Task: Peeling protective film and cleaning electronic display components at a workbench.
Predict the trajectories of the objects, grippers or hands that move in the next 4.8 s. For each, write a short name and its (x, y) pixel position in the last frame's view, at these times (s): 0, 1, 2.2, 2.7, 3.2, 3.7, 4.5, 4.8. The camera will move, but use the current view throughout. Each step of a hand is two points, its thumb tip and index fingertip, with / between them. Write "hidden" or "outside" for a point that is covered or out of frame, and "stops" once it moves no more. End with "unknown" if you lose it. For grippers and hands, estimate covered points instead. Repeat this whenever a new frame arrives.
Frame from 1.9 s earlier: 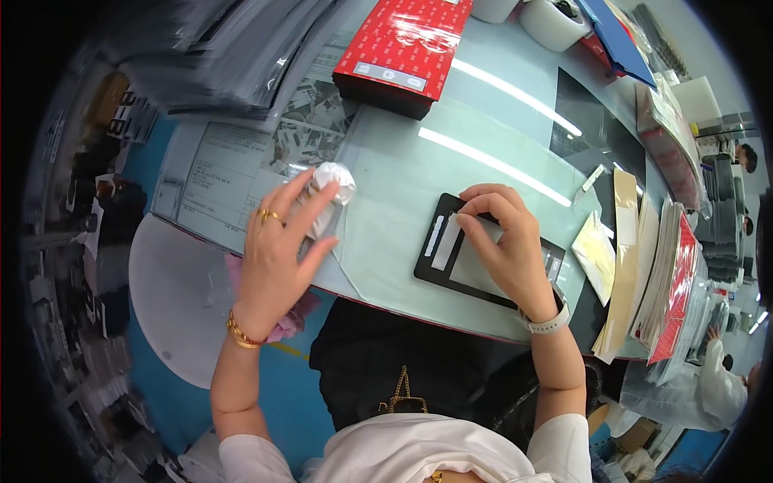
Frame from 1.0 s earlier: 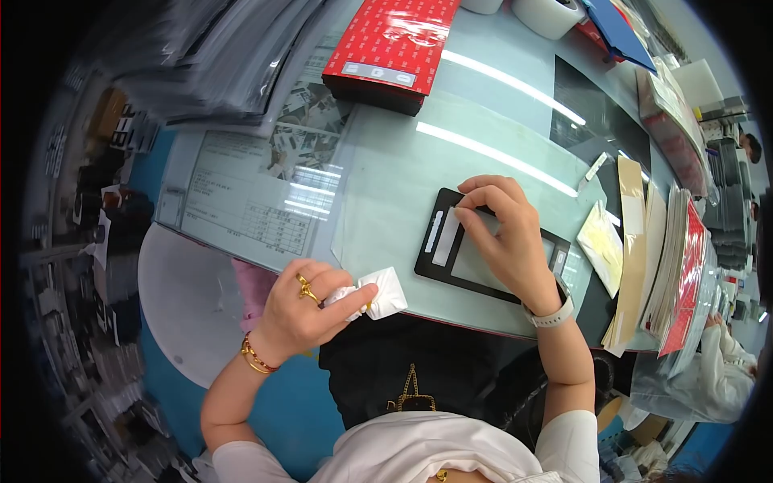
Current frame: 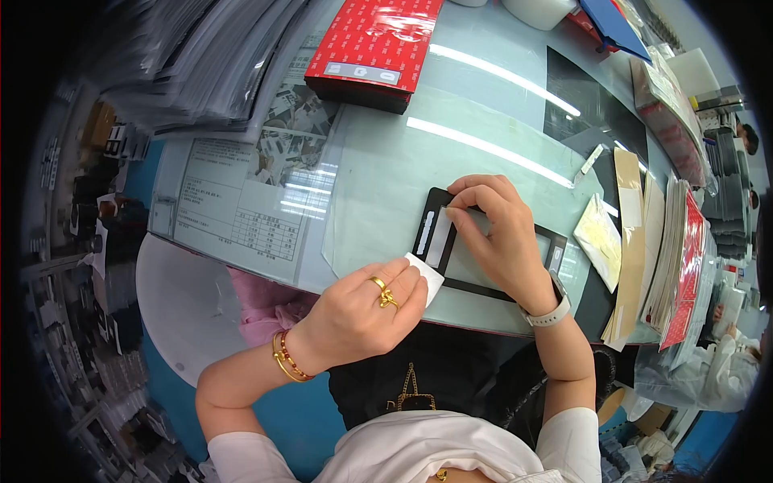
white wadded wipe with rubber band: (419, 278) (423, 255) (439, 228) (441, 226) (441, 191) (423, 247) (431, 222) (394, 206)
left hand: (403, 295)/(416, 281) (404, 278)/(412, 263) (417, 246)/(431, 234) (421, 245)/(435, 233) (413, 206)/(424, 193) (411, 272)/(427, 255) (418, 248)/(432, 236) (433, 209)/(434, 208)
right hand: (456, 212)/(461, 207) (456, 213)/(461, 208) (457, 212)/(461, 207) (460, 208)/(461, 203) (480, 193)/(472, 188) stops

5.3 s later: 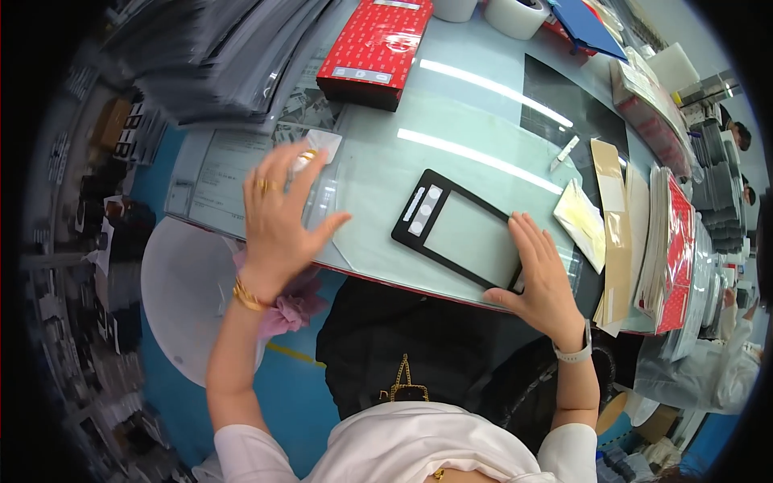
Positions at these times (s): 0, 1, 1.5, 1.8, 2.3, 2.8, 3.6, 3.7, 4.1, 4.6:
black-framed display panel: (466, 237) (471, 280) (468, 278) (465, 290) (520, 287) (524, 276) (482, 228) (484, 231) (481, 228) (475, 217)
left hand: (341, 204)/(330, 168) (398, 292)/(414, 294) unknown

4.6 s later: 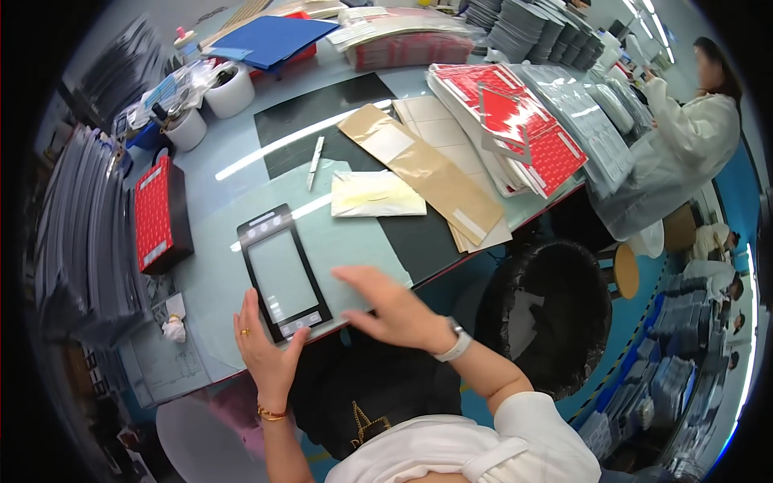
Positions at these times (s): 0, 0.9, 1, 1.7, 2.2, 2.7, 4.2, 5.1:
long brown backing paper: (423, 169) (421, 189) (419, 194) (425, 198) (421, 190) (427, 185) (425, 181) (450, 168)
small white film strip: (469, 223) (463, 246) (455, 252) (458, 265) hidden hidden (465, 200) (465, 200)
left hand: (302, 330)/(252, 292) (439, 250)/(447, 250) (441, 243)/(453, 246) (442, 241)/(455, 254) (444, 233)/(454, 244) (464, 238)/(462, 260) (451, 260)/(443, 264) (449, 266)/(442, 268)
right hand: (355, 309)/(346, 266) (483, 259)/(481, 246) (476, 272)/(475, 257) (462, 250)/(468, 242) (507, 205)/(509, 201) (464, 172)/(467, 174) (461, 198)/(456, 177) (481, 165)/(491, 153)

